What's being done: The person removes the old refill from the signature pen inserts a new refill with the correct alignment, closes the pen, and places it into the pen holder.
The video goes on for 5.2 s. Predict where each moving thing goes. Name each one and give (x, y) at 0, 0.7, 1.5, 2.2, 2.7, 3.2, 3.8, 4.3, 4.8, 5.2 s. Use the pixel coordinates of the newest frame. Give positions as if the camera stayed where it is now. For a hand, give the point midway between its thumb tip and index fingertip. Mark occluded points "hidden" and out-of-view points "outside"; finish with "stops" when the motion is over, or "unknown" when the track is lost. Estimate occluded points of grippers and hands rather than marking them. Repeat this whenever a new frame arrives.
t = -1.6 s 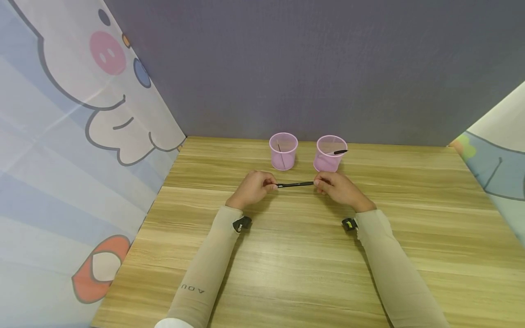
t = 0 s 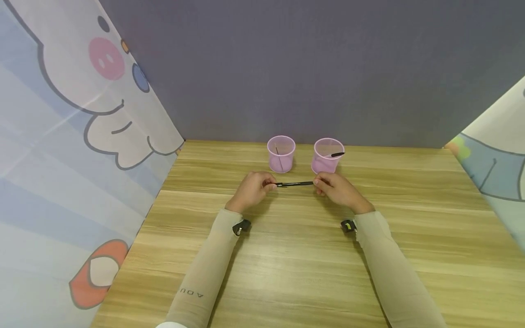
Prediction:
black signature pen: (294, 184) (293, 181) (294, 180) (294, 179) (295, 177) (296, 174) (307, 167) (331, 148) (343, 147) (334, 155)
left hand: (276, 188) (275, 183) (276, 181) (276, 181) (276, 179) (275, 175) (270, 172) (265, 170) stops
right hand: (316, 186) (316, 185) (318, 183) (318, 181) (320, 179) (321, 177) (334, 170) (359, 154) (370, 145) (355, 146)

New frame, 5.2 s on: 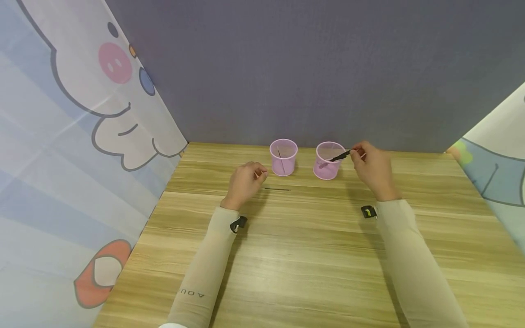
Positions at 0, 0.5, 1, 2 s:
left hand: (265, 173) (267, 176) (266, 169) (263, 149)
right hand: (356, 150) (346, 154) (351, 155) (355, 153)

